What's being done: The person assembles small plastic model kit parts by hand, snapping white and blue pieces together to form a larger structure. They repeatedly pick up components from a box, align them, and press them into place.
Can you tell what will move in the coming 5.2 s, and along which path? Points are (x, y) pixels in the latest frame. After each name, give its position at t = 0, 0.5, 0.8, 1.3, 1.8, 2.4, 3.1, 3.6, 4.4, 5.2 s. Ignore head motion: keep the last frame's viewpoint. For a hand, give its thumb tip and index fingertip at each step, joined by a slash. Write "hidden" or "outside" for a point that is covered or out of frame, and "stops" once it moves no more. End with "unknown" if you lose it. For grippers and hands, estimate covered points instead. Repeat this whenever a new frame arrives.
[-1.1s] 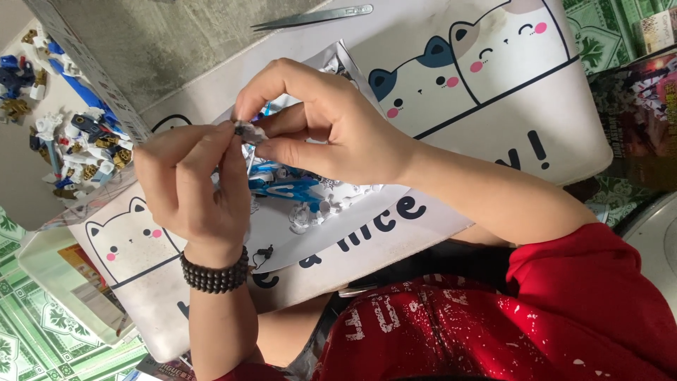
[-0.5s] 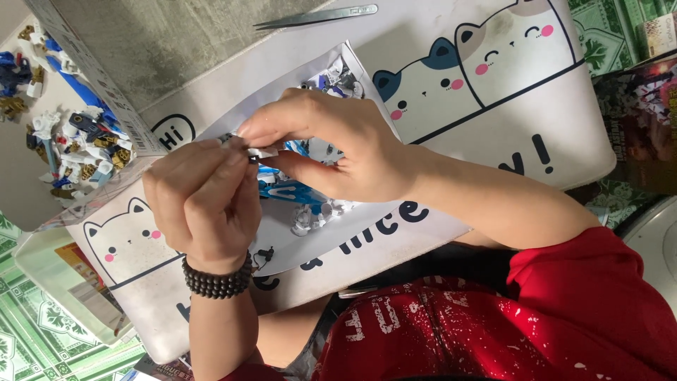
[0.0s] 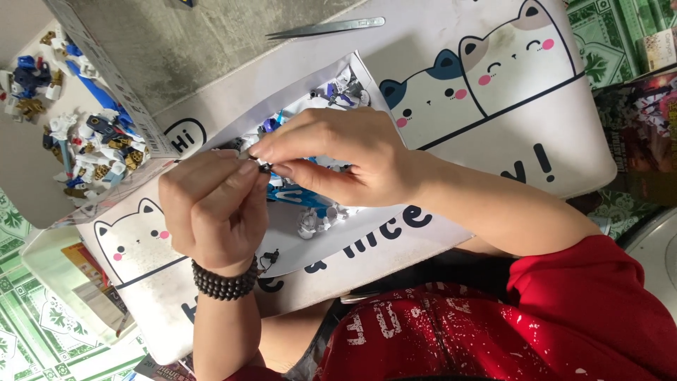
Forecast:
white and grey model sub-assembly: (260, 164) (260, 165) (259, 167) (261, 166) (264, 152) (259, 135) (261, 138) (260, 129) (267, 110) (263, 121)
left hand: (261, 161)/(248, 173) (261, 167)/(244, 165) (260, 168)/(249, 168) (260, 168)/(248, 171) (262, 159)/(249, 159) (245, 138)/(237, 130) (245, 141)/(244, 133) (218, 138)/(236, 116) (204, 168)/(213, 160) (206, 143)/(200, 116)
right hand: (283, 167)/(273, 157) (279, 177)/(279, 172) (275, 166)/(266, 159) (279, 170)/(267, 167) (281, 161)/(276, 160) (274, 138)/(252, 122) (272, 142)/(256, 120) (275, 129)/(253, 108) (280, 114)/(260, 93) (279, 130)/(254, 104)

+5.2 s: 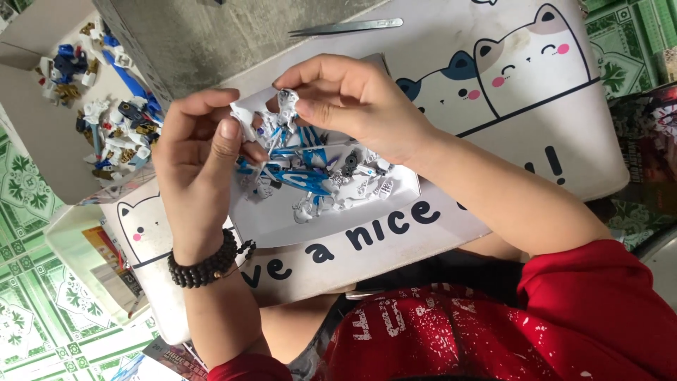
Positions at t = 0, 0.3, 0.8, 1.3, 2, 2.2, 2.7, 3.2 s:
small white plastic armor piece: (243, 120) (248, 119) (234, 104) (254, 113) (263, 120) (265, 129) stops
left hand: (233, 124)/(229, 98) (261, 137)/(237, 104) (237, 119)/(229, 84) (252, 135)/(244, 95) (256, 137)/(247, 108) (233, 127)/(241, 117) (270, 198)/(266, 184) (260, 172)/(259, 166)
right hand: (301, 115)/(280, 89) (299, 116)/(280, 89) (292, 122)/(279, 95) (293, 126)/(276, 97) (293, 117)/(279, 92) (291, 115)/(281, 90) (296, 110)/(286, 88) (294, 119)/(281, 95)

